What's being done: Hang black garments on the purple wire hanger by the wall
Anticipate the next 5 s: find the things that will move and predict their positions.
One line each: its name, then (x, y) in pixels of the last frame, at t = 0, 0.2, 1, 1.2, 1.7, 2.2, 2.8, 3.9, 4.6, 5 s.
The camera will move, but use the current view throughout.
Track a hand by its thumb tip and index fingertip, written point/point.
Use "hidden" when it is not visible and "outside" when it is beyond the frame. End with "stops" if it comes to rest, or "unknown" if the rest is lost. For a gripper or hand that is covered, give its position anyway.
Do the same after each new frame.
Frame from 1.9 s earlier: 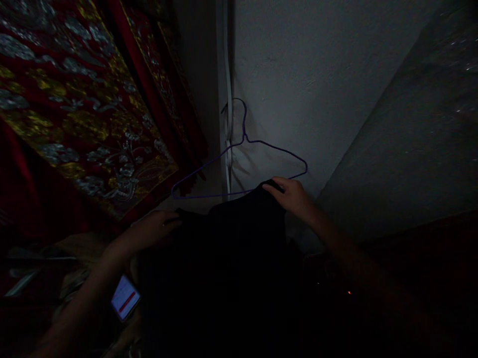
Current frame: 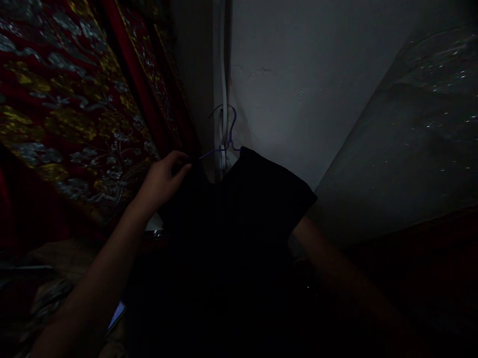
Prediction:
black short-sleeved garment: (224, 254) (226, 251) (211, 289) (211, 282) (213, 246) (231, 249) (217, 244) (230, 258) (214, 255) (216, 270)
purple wire hanger: (230, 155) (234, 153) (169, 237) (168, 208) (222, 148) (221, 156) stops
left hand: (191, 165)/(192, 160) (180, 165)/(181, 165) (165, 245)/(176, 234) (165, 208)/(166, 206) (193, 200)/(186, 199) (207, 226)/(201, 215) (217, 241)/(217, 228) (226, 240)/(229, 241) (177, 162)/(177, 161) (175, 222)/(175, 230)

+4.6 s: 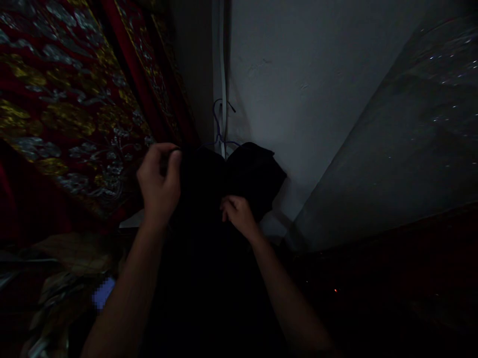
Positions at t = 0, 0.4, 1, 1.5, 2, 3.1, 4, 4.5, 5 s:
black short-sleeved garment: (213, 249) (215, 263) (222, 277) (202, 262) (212, 254) (221, 245) (208, 258) (221, 250) (225, 245)
purple wire hanger: (222, 149) (222, 149) (222, 149) (222, 149) (223, 154) (220, 147) (187, 202) (244, 153) (229, 146)
left hand: (176, 156)/(176, 156) (175, 216)/(175, 224) (220, 222)/(224, 216) (185, 220)/(185, 223) (183, 171)/(187, 161) (179, 155)/(180, 154) (216, 181)/(219, 186) (182, 182)/(197, 186) (196, 216)/(173, 209)
right hand: (222, 197)/(221, 209) (228, 223)/(228, 236) (224, 226)/(225, 230) (246, 179)/(247, 185) (249, 188)/(249, 191) (279, 171)/(260, 178) (245, 196)/(241, 180) (304, 175)/(300, 180) (289, 174)/(282, 178)

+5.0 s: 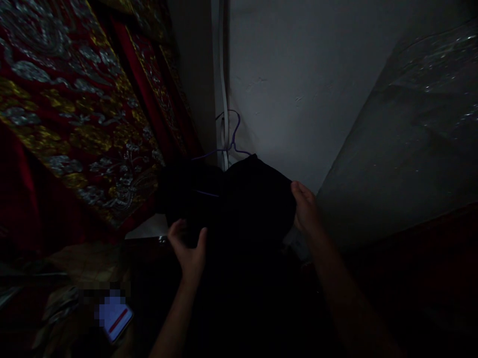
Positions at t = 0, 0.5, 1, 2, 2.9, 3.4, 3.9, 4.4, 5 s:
black short-sleeved garment: (232, 254) (237, 256) (231, 260) (229, 259) (237, 264) (228, 258) (224, 260) (227, 273) (242, 292)
left hand: (202, 226)/(180, 219) (218, 210)/(218, 212) (229, 232)/(222, 234) (224, 237)/(221, 234) (231, 237)/(234, 236) (209, 175)/(210, 177) unknown
right hand: (290, 181)/(284, 185) (288, 190)/(281, 190) (251, 235)/(249, 239) (232, 247)/(232, 253) (241, 181)/(238, 189) (230, 201)/(231, 209) (244, 236)/(240, 241) (245, 232)/(245, 237) (247, 214)/(243, 212)

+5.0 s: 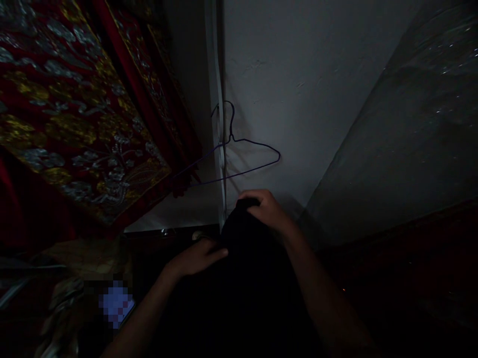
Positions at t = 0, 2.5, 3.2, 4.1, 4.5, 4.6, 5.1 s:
black short-sleeved garment: (239, 283) (228, 271) (206, 275) (199, 257) (214, 240) (218, 241) (230, 252)
purple wire hanger: (230, 152) (207, 167) (173, 196) (167, 172) (214, 128) (217, 134) (216, 153)
left hand: (223, 246)/(226, 247) (188, 162)/(197, 158) (171, 140)/(182, 202) (151, 99)/(168, 142) (140, 140)/(139, 125) (197, 188)/(206, 174) (217, 227)/(218, 228)
right hand: (244, 207)/(240, 205) (315, 212)/(302, 205) (239, 188)/(238, 195) (254, 172)/(249, 180) (281, 140)/(260, 149) (289, 148)/(268, 153) (288, 190)/(290, 187)

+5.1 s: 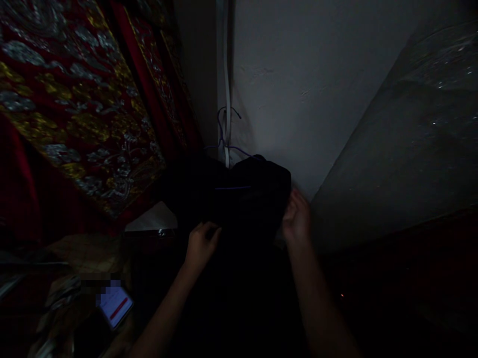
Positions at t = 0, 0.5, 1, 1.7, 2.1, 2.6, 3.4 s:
black short-sleeved garment: (232, 254) (226, 258) (229, 260) (226, 259) (223, 257) (219, 253) (241, 282)
left hand: (219, 228)/(219, 230) (225, 243)/(211, 228) (229, 246)/(221, 233) (235, 224)/(235, 218) (210, 162)/(212, 162) unknown
right hand: (290, 195)/(291, 192) (226, 240)/(230, 248) (229, 241)/(232, 253) (235, 160)/(236, 171) (227, 183)/(233, 191) (233, 219)/(234, 229) (247, 209)/(232, 199)

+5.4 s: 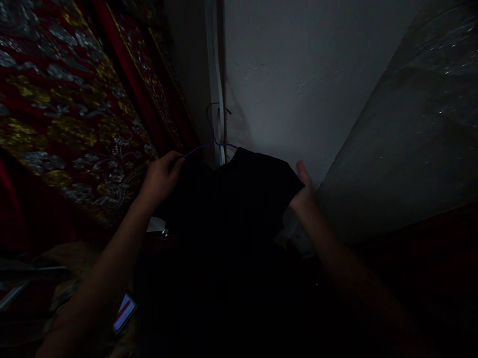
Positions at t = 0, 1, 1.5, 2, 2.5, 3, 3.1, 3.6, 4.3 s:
black short-sleeved garment: (220, 249) (213, 261) (218, 274) (217, 242) (216, 254) (214, 253) (214, 254) (223, 254) (224, 253)
purple wire hanger: (215, 152) (185, 155) (211, 203) (225, 145) (230, 155) stops
left hand: (184, 160)/(188, 160) (182, 166)/(185, 149) (243, 190)/(247, 169) unknown

